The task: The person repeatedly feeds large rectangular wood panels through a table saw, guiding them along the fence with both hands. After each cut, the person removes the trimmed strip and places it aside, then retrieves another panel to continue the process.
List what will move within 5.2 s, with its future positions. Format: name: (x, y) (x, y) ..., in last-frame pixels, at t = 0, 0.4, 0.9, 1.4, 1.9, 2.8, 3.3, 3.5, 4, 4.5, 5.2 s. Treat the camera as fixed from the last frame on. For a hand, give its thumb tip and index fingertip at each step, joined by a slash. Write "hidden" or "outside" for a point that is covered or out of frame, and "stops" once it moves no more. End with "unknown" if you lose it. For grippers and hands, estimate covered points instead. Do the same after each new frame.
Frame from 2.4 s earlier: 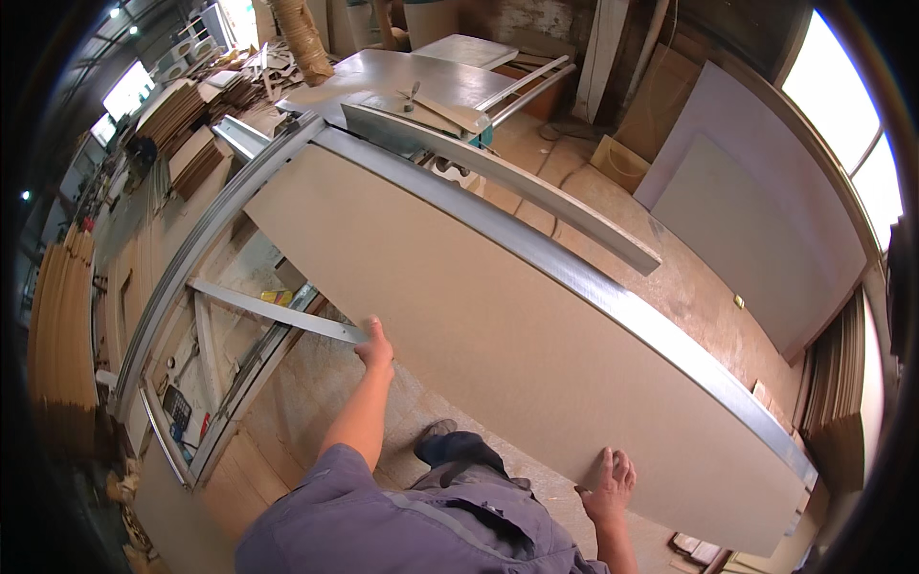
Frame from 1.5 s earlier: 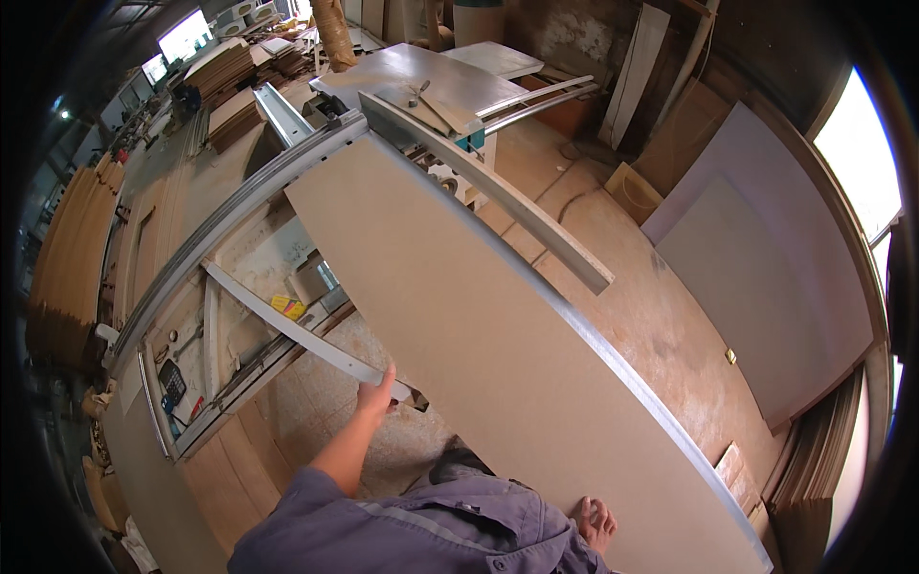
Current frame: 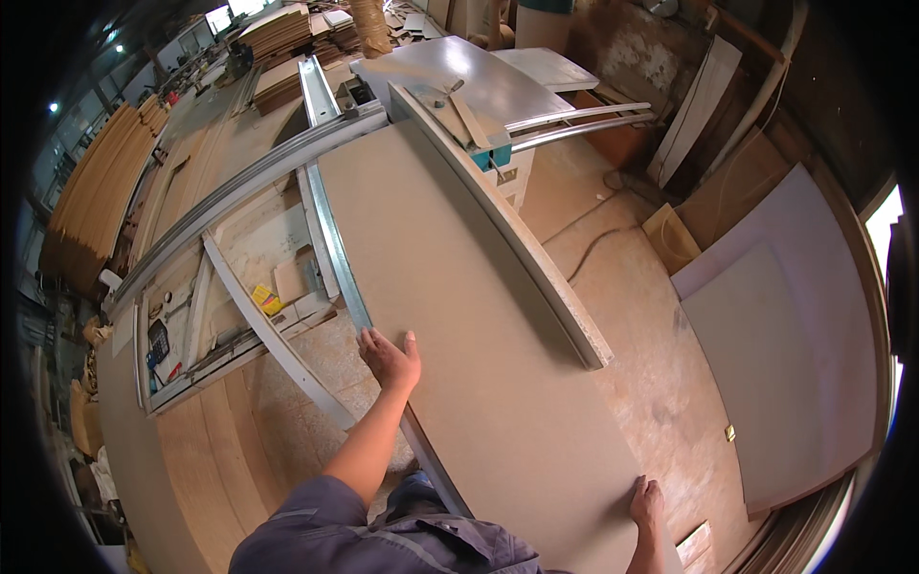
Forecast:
large MDF panel: (488, 337) (488, 339) (487, 344) (491, 363) (491, 393) (540, 451) (533, 447) (539, 446) (537, 447) (546, 469) (590, 536)
sliding saw carriage with metal frame: (251, 294) (251, 294) (251, 294) (251, 294) (251, 294) (251, 321) (256, 334) (260, 333) (261, 336) (265, 358) (302, 495)
left hand: (409, 337)/(368, 328) (405, 321)/(377, 302) (408, 324)/(389, 304) (407, 316)/(390, 298) (395, 313)/(380, 295) (448, 418)/(399, 415) (446, 419)/(404, 413) (441, 415)/(400, 409) (436, 406)/(396, 398) (454, 442)/(406, 434) (532, 550)/(489, 546)
right hand: (644, 477)/(643, 490) (642, 466)/(641, 480) (641, 469)/(643, 477) (527, 557)/(535, 538) (512, 561)/(521, 541) (502, 547)/(523, 522) outside outside outside outside outside

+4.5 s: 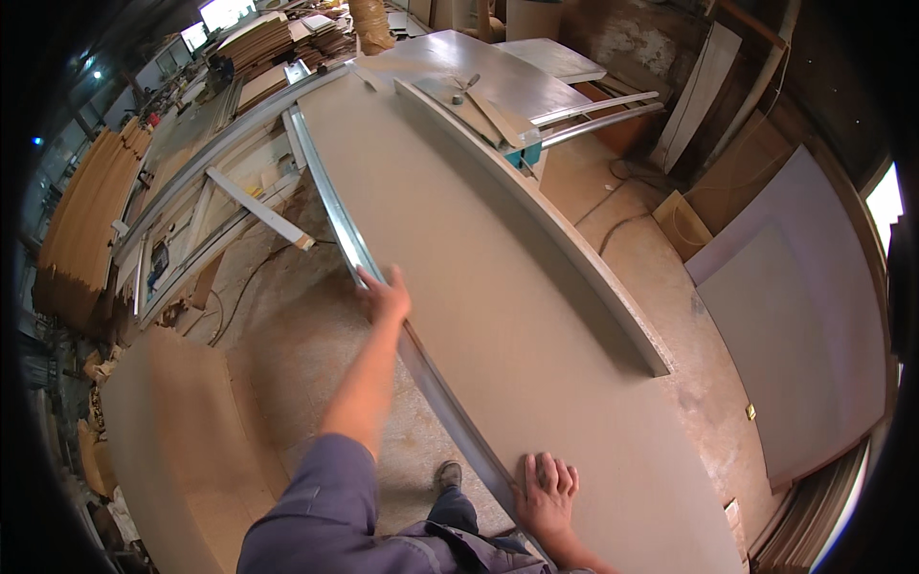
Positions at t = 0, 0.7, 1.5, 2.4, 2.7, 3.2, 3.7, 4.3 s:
large MDF panel: (481, 280) (544, 357) (499, 321) (492, 341) (452, 308) (410, 244) (379, 210) (356, 172)
sliding saw carriage with metal frame: (244, 198) (239, 225) (245, 203) (251, 203) (242, 190) (234, 151) (236, 125) (234, 105)
left hand: (394, 270)/(353, 267) (487, 398)/(433, 387) (440, 345)/(392, 336) (454, 367)/(403, 356) (428, 334)/(380, 324) (410, 306)/(364, 302) (383, 266)/(344, 265) (352, 207)/(321, 209)
right hand: (513, 489)/(528, 460) outside/(601, 558) (546, 536)/(557, 515) (611, 536)/(607, 547) (596, 518)/(592, 532) (561, 457)/(557, 475) (501, 382)/(501, 404) (448, 300)/(452, 323)

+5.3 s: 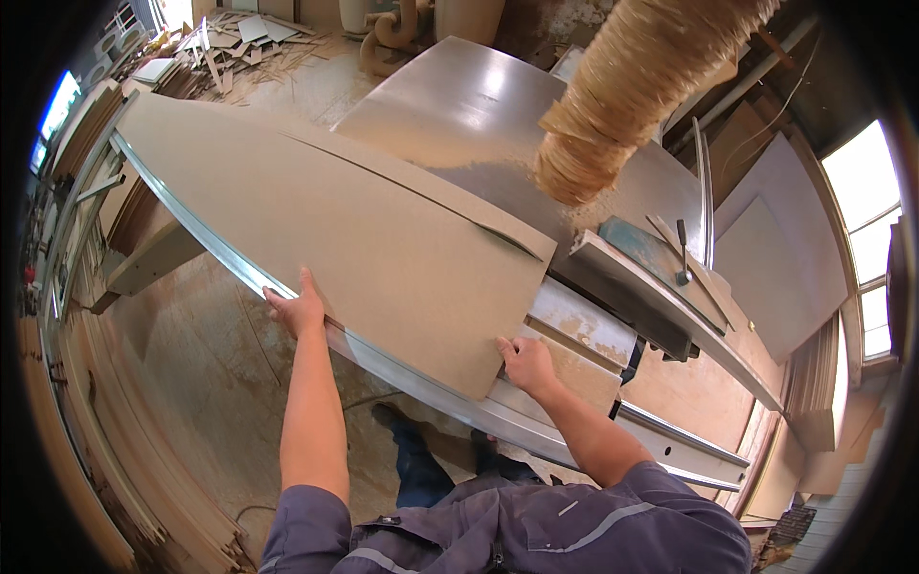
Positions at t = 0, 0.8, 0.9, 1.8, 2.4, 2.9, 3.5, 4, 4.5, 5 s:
large MDF panel: (316, 222) (265, 208) (263, 215) (149, 140) stops
long narrow MDF strip: (409, 175) (409, 175) (409, 175) (310, 144) (278, 136) (257, 81) (234, 96) (188, 91) (79, 377) (109, 487)
left hand: (304, 271)/(261, 288) (251, 255)/(223, 263) (246, 255)/(219, 260) (274, 191)/(271, 179) (372, 169)/(377, 144) (279, 107)/(297, 118) (295, 115)/(293, 116) (139, 82)/(139, 77) (83, 416)/(67, 414) (232, 548)/(220, 558)
right hand: (498, 340)/(509, 360) (400, 264)/(417, 250) (407, 185)/(419, 162) (466, 188)/(467, 184) (433, 163)/(423, 138) (467, 68)/(450, 53) (472, 396)/(502, 332) (342, 350)/(338, 300) (120, 420)/(91, 377) (108, 527)/(107, 518)

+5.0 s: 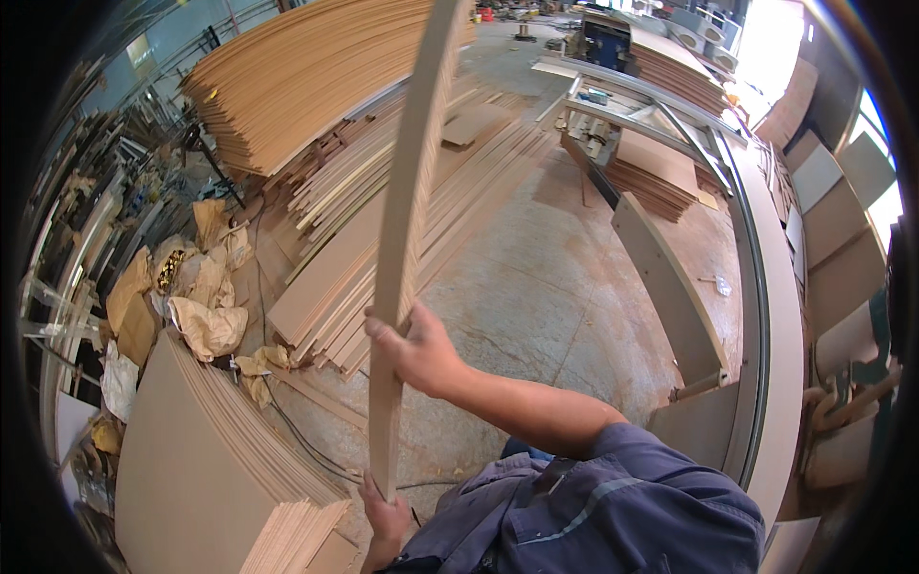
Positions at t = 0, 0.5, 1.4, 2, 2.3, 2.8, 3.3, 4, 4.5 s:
large MDF panel: (778, 287) (778, 287) (778, 287) (778, 287) (778, 287) (778, 287) (778, 287) (769, 255) (763, 249)
long narrow MDF strip: (398, 244) (436, 269) (430, 210) (450, 193) (514, 146) stops
left hand: (391, 494)/(363, 470) (365, 501)/(336, 486) (348, 288)/(336, 279) (377, 275)/(370, 264) (452, 258)/(448, 254) (546, 224)/(543, 223) (682, 235)/(682, 238) (772, 280)/(779, 275) (779, 284)/(783, 278)
right hand: (368, 325)/(375, 303) (407, 313)/(401, 321) (467, 228)/(468, 245) (501, 250)/(505, 268) (556, 252)/(558, 264) (603, 270)/(601, 282) (629, 291)/(624, 302) (738, 349)/(762, 359) (737, 357)/(766, 363)

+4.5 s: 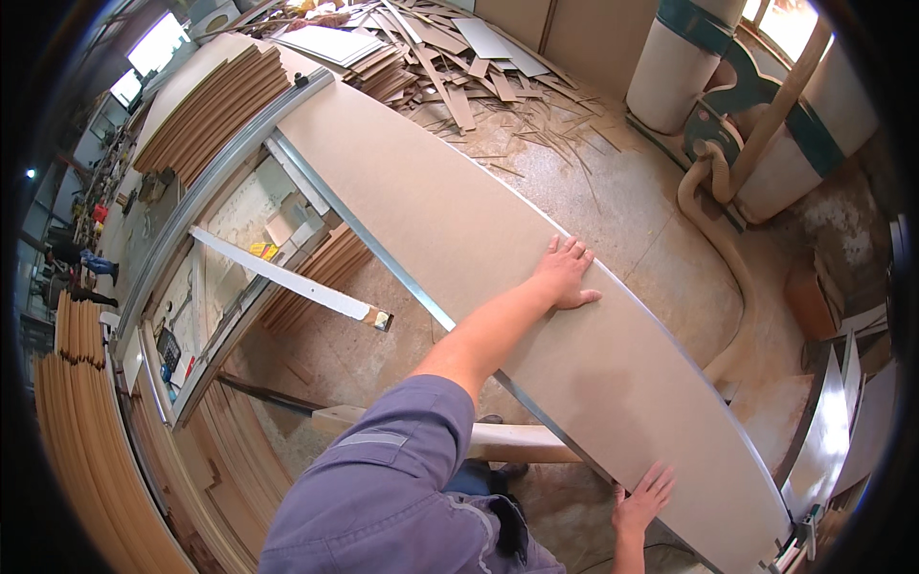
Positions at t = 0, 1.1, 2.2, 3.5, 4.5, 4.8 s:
large MDF panel: (524, 294) (474, 286) (357, 185) (376, 152) (346, 144) (397, 179)
sliding saw carriage with metal frame: (263, 268) (263, 268) (204, 210) (186, 220) (197, 219) (186, 193)
left hand: (597, 296)/(588, 252) (402, 286)/(377, 256) (306, 238)/(299, 255) (279, 276)/(272, 295) (296, 277)/(291, 293) (252, 247)/(260, 266)
right hand: (617, 493)/(661, 465) (609, 471)/(596, 464) (610, 460)/(596, 463) (649, 478)/(652, 476) (582, 420)/(576, 419) (483, 371)/(480, 378)

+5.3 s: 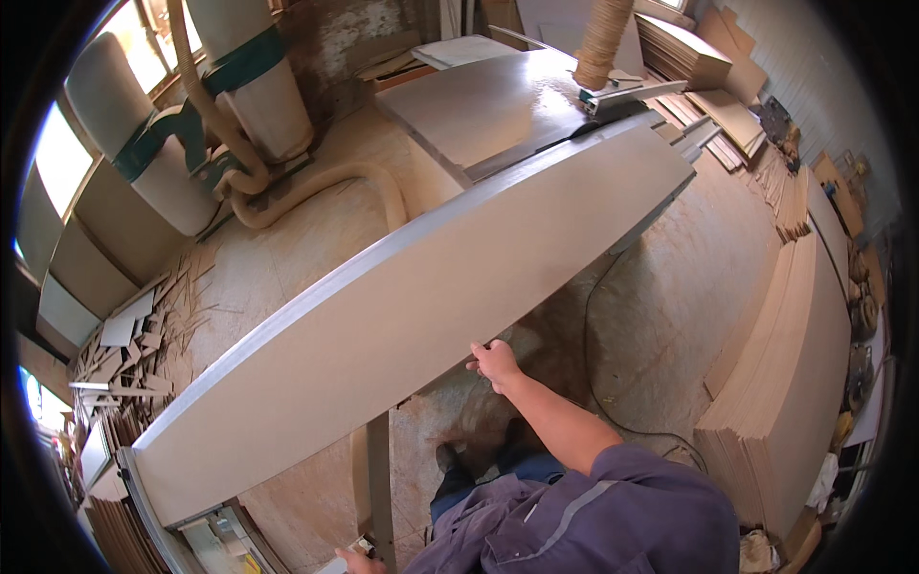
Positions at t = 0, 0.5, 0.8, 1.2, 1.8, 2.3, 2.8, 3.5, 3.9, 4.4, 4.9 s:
large MDF panel: (424, 301) (476, 267) (499, 259) (538, 233) (576, 194) (612, 176) (639, 158) (688, 141) (689, 137) (685, 141) (677, 153)
sliding saw carriage with metal frame: (230, 552) (256, 537) (282, 543) (365, 555) (525, 513) (646, 404) (709, 318) (748, 247) (752, 233) (750, 235) (759, 223)
left hand: (340, 541)/(349, 537) (357, 523)/(366, 519) (385, 518)/(396, 516) (451, 498)/(462, 499) (560, 408)/(561, 419) (652, 326)/(650, 353) (697, 272)/(698, 297) (725, 224)/(729, 244) (729, 214)/(732, 233) (730, 219)/(735, 239) (719, 192)/(725, 206)
right hand: (471, 344)/(474, 352) (571, 330)/(569, 331) (643, 294)/(640, 297) (690, 304)/(688, 306) (737, 261)/(735, 263) (733, 210)/(730, 210) (731, 181)/(728, 181) (725, 148)/(715, 133) (723, 145)/(710, 128) (725, 147)/(713, 132) (716, 138)/(705, 126)

